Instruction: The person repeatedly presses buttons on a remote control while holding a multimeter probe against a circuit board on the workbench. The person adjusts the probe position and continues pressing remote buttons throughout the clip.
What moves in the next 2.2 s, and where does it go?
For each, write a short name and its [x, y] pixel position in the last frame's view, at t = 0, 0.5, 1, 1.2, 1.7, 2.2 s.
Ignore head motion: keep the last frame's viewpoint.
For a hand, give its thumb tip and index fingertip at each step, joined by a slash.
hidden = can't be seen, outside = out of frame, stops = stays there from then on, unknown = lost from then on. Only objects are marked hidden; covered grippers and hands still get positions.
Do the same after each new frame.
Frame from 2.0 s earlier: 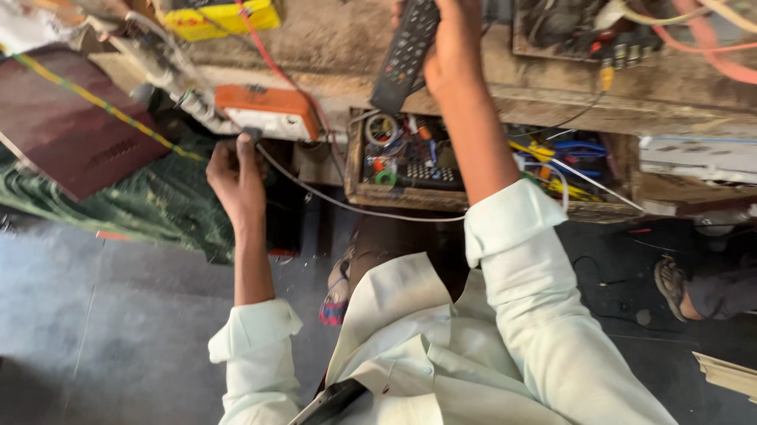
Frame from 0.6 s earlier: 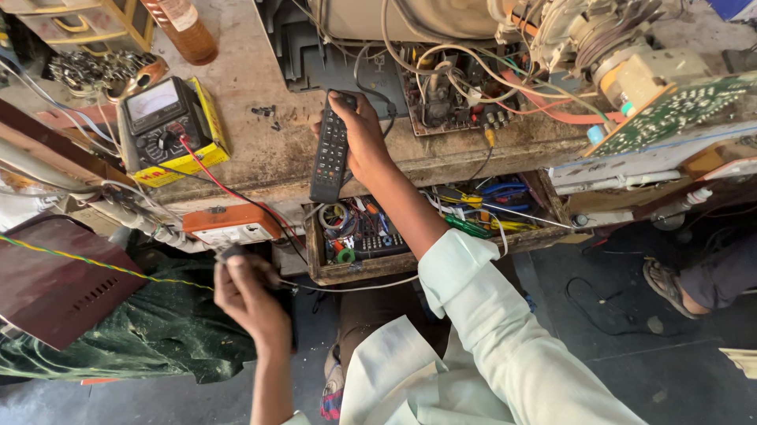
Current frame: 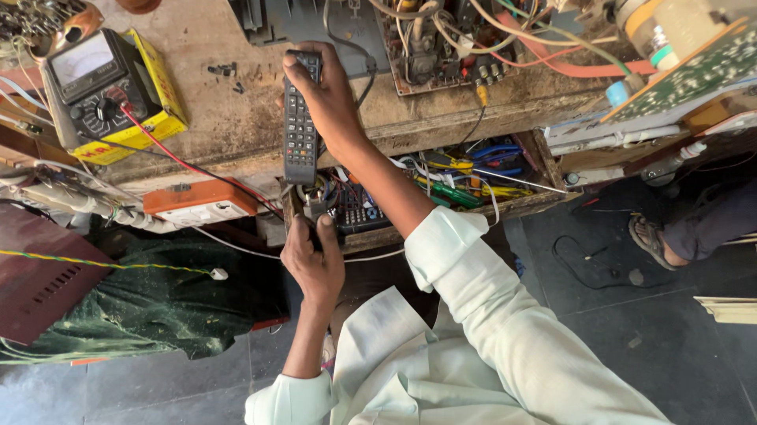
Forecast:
black power plug with cord: [315, 213] [324, 218] [332, 222] [332, 221] [333, 221] [330, 215]
left hand: [324, 214]/[314, 237] [334, 220]/[321, 231] [343, 226]/[320, 222] [343, 224]/[325, 227] [343, 222]/[329, 233] [340, 216]/[322, 244]
right hand: [287, 64]/[295, 55] [285, 72]/[297, 56] [281, 82]/[300, 50] [281, 79]/[299, 51] [284, 82]/[302, 45] [287, 87]/[299, 55]

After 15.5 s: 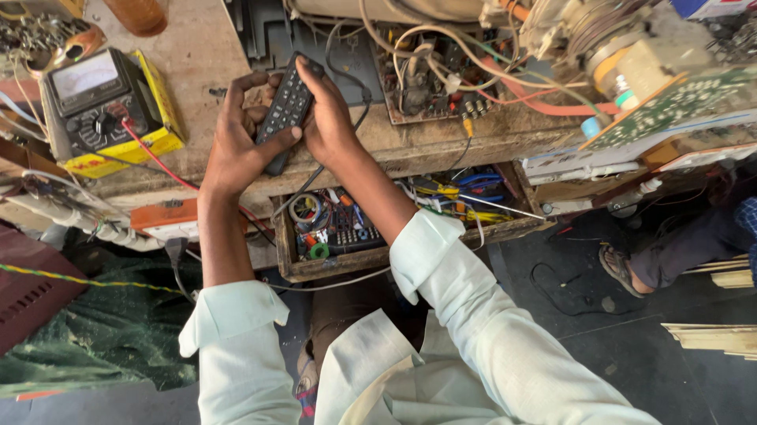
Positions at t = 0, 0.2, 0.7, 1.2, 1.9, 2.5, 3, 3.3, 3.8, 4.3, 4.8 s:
black remote control: [289, 111] [289, 111] [287, 112] [289, 113] [288, 116] [289, 117] [288, 115] [288, 109] [288, 108] [276, 88] [276, 87]
left hand: [296, 135]/[265, 77] [295, 136]/[265, 78] [289, 131]/[260, 78] [289, 128]/[263, 76] [291, 131]/[269, 80] [297, 147]/[275, 79] [295, 148]/[272, 77] [294, 153]/[274, 77] [296, 145]/[270, 81] [288, 122]/[259, 84] [277, 121]/[254, 82]
right hand: [304, 61]/[291, 68] [306, 61]/[289, 65] [311, 63]/[290, 66] [308, 60]/[293, 65] [305, 59]/[292, 66] [302, 61]/[293, 69] [301, 62]/[293, 72] [303, 63]/[299, 71] [300, 62]/[294, 72] [296, 76]/[288, 71] [288, 97]/[284, 79]

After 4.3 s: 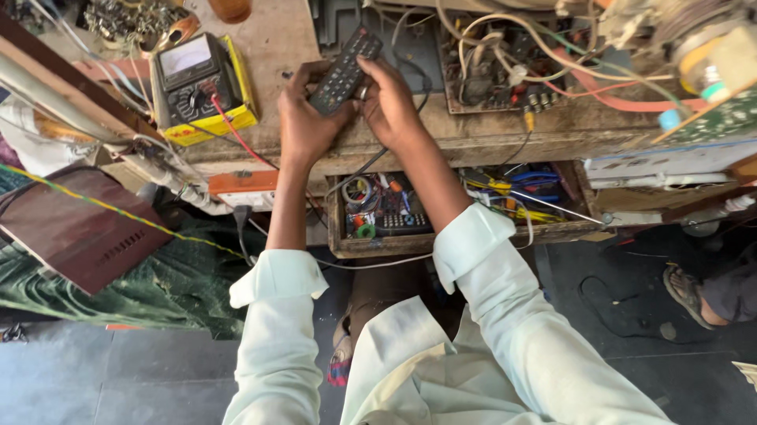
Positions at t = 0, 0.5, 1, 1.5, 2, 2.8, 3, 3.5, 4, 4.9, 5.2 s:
right hand: [364, 62]/[356, 57] [354, 82]/[352, 65] [351, 85]/[351, 66] [351, 87]/[354, 68] [351, 79]/[351, 64] [349, 78]/[352, 70] [349, 78]/[351, 67] [363, 67]/[357, 63] [358, 69]/[357, 71] [375, 41]/[365, 48] [370, 42]/[361, 49]

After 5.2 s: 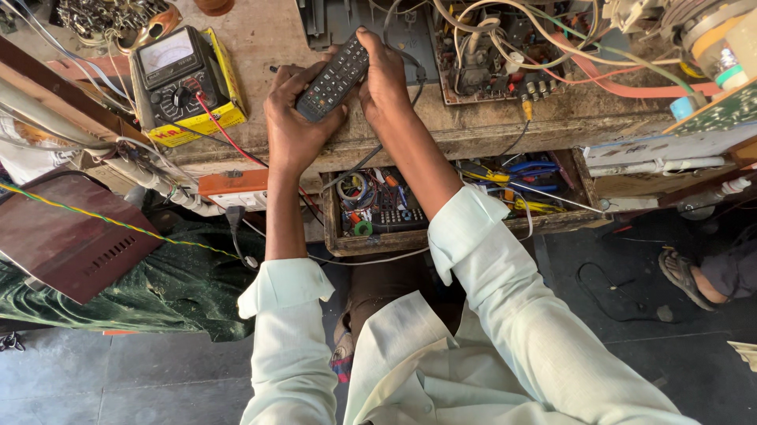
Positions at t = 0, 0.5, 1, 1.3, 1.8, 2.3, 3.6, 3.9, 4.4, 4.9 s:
left hand: [341, 110]/[325, 65] [336, 103]/[320, 64] [336, 102]/[315, 64] [337, 105]/[316, 65] [336, 105]/[316, 65] [337, 105]/[316, 66] [331, 73]/[340, 73] [333, 81]/[340, 75] stops
right hand: [361, 31]/[352, 39] [373, 33]/[353, 36] [347, 56]/[343, 51] [337, 67]/[340, 51] [338, 69]/[340, 49] [337, 72]/[341, 49] [345, 70]/[345, 48] [343, 72]/[343, 51] stops

